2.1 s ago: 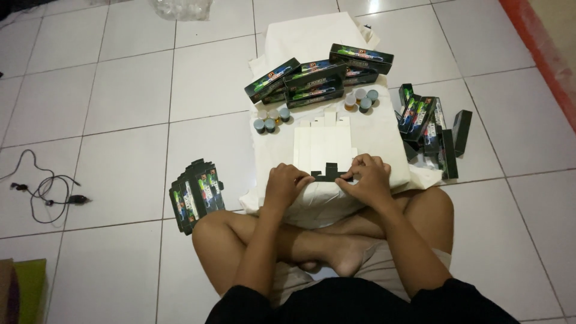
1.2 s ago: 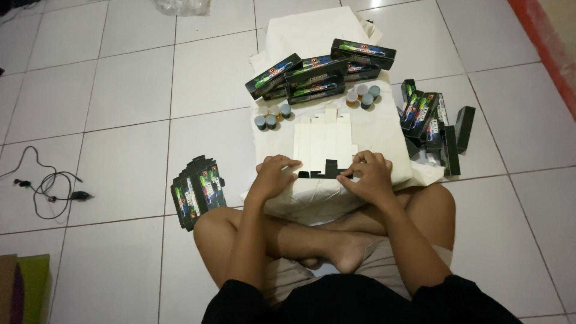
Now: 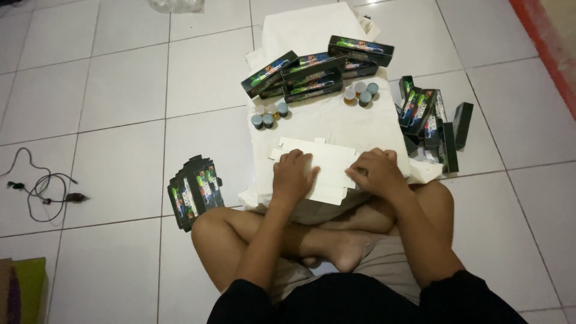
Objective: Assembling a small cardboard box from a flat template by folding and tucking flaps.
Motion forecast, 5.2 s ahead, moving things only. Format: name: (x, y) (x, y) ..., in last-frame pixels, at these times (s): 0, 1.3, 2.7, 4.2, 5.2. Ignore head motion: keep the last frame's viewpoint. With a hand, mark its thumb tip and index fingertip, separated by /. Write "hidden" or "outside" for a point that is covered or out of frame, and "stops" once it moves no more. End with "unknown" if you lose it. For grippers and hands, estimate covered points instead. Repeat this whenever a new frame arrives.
black and white cardboard box template: (320, 169) (322, 170) (338, 170) (337, 174) (329, 153)
left hand: (316, 170)/(309, 157) (307, 160)/(298, 157) (326, 164)/(316, 153) (317, 174)/(308, 170) (303, 161)/(305, 137)
right hand: (348, 173)/(353, 172) (347, 165)/(344, 161) (326, 147)/(327, 144) (342, 143)/(344, 137) (348, 150)/(346, 131)

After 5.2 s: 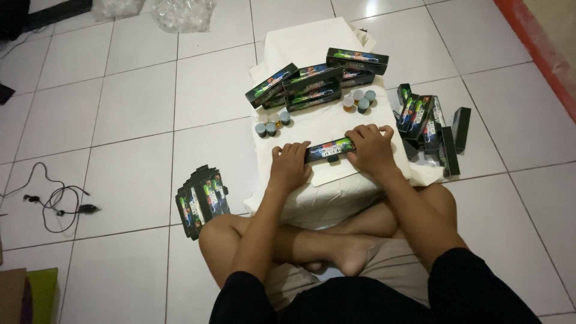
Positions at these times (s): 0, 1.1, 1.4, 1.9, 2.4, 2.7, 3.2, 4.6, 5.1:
black and white cardboard box template: (330, 157) (325, 172) (336, 168) (334, 171) (326, 171) (333, 168) (334, 167) (324, 169) (324, 161)
left hand: (306, 166)/(307, 143) (306, 169)/(305, 162) (304, 169)/(304, 163) (305, 169)/(305, 164) (306, 169)/(306, 164) (327, 157)/(318, 155) (324, 158)/(316, 148) (306, 171)/(286, 153) (303, 166)/(286, 144)
right hand: (349, 154)/(347, 136) (338, 162)/(343, 161) (307, 163)/(313, 162) (355, 154)/(363, 151) (336, 160)/(336, 156) (337, 159)/(337, 156) (338, 159)/(337, 156) (325, 160)/(325, 143) (341, 152)/(342, 148)

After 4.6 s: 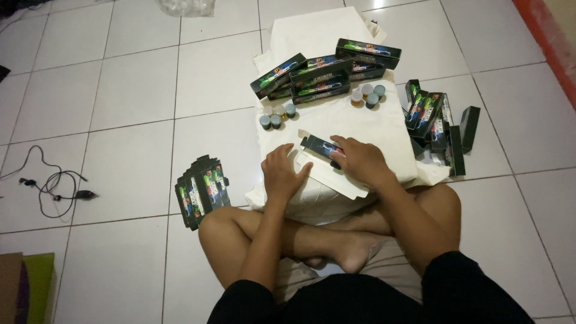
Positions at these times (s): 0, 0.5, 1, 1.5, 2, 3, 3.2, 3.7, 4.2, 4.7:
left hand: (310, 165)/(291, 145) (307, 160)/(290, 136) (318, 149)/(315, 120) (320, 143)/(325, 132) (322, 139)/(323, 130) (329, 129)/(321, 133) (334, 126)/(321, 131) (326, 130)/(323, 128) (318, 148)/(314, 139) (319, 148)/(312, 137)
right hand: (331, 155)/(331, 137) (347, 147)/(348, 143) (341, 149)/(331, 114) (338, 137)/(332, 120) (337, 133)/(335, 117) (338, 133)/(339, 131) stops

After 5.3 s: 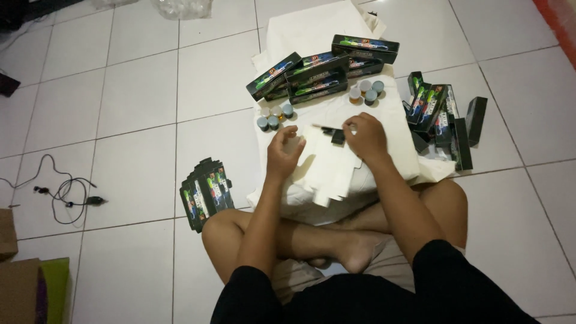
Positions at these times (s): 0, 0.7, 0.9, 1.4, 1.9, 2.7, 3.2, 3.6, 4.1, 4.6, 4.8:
black and white cardboard box template: (329, 163) (328, 146) (331, 146) (330, 148) (333, 149) (331, 160) (325, 161) (333, 160) stops
left hand: (303, 142)/(295, 129) (313, 148)/(296, 129) (309, 147)/(299, 134) (299, 146)/(303, 139) (297, 144)/(301, 134) (319, 164)/(315, 152) (318, 167)/(312, 152) (318, 166)/(312, 151) (321, 159)/(314, 153) (335, 143)/(317, 146) (323, 148)/(307, 149)
right hand: (345, 127)/(347, 127) (350, 144)/(362, 123) (363, 136)/(362, 125) (360, 142)/(351, 126) (374, 138)/(360, 128) (353, 155)/(345, 146) (322, 150)/(328, 152) (347, 143)/(353, 147) (351, 142)/(357, 138) (346, 145)/(350, 145) (347, 144)/(352, 146)

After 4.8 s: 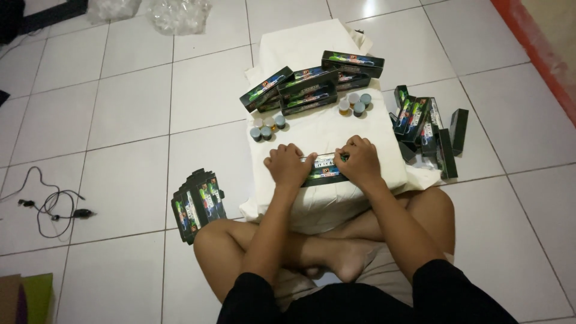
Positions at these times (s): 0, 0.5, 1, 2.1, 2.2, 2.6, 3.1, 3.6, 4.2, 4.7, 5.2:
black and white cardboard box template: (325, 168) (316, 167) (318, 149) (321, 152) (321, 154) stops
left hand: (315, 156)/(299, 158) (285, 157)/(282, 154) (301, 163)/(286, 148) (303, 172)/(301, 170) (300, 168)/(296, 163) (299, 169)/(298, 166) (299, 171)/(297, 166) (298, 171)/(298, 165) (302, 169)/(297, 168) (303, 173)/(297, 168) (296, 183)/(286, 166)
right hand: (338, 153)/(342, 155) (328, 168)/(331, 151) (326, 148)/(332, 130) (350, 160)/(353, 156) (345, 153)/(351, 150) (336, 158)/(340, 156) (311, 171)/(320, 163) (345, 167)/(354, 157) (341, 168)/(333, 169) (343, 166)/(335, 168) (346, 169)/(336, 162)

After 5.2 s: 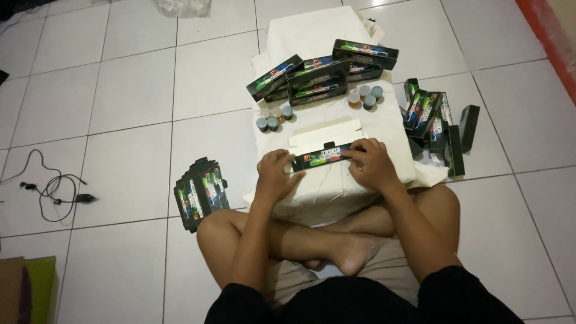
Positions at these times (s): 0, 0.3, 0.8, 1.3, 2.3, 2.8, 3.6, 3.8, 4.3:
black and white cardboard box template: (325, 148) (325, 147) (325, 152) (326, 154) (326, 161) (327, 160) (327, 164) (329, 164) (326, 169)
left hand: (302, 175)/(293, 158) (299, 173)/(294, 164) (290, 176)/(296, 178) (291, 174)/(295, 174) (291, 173)/(293, 160) (306, 174)/(298, 153) (313, 138)/(312, 122) stops
right hand: (353, 163)/(343, 155) (353, 161)/(348, 143) (355, 161)/(353, 161) (371, 150)/(370, 146) (342, 180)/(344, 158) (349, 159)/(349, 136) (340, 149)/(336, 131) (338, 146)/(336, 125) (332, 151)/(326, 130)

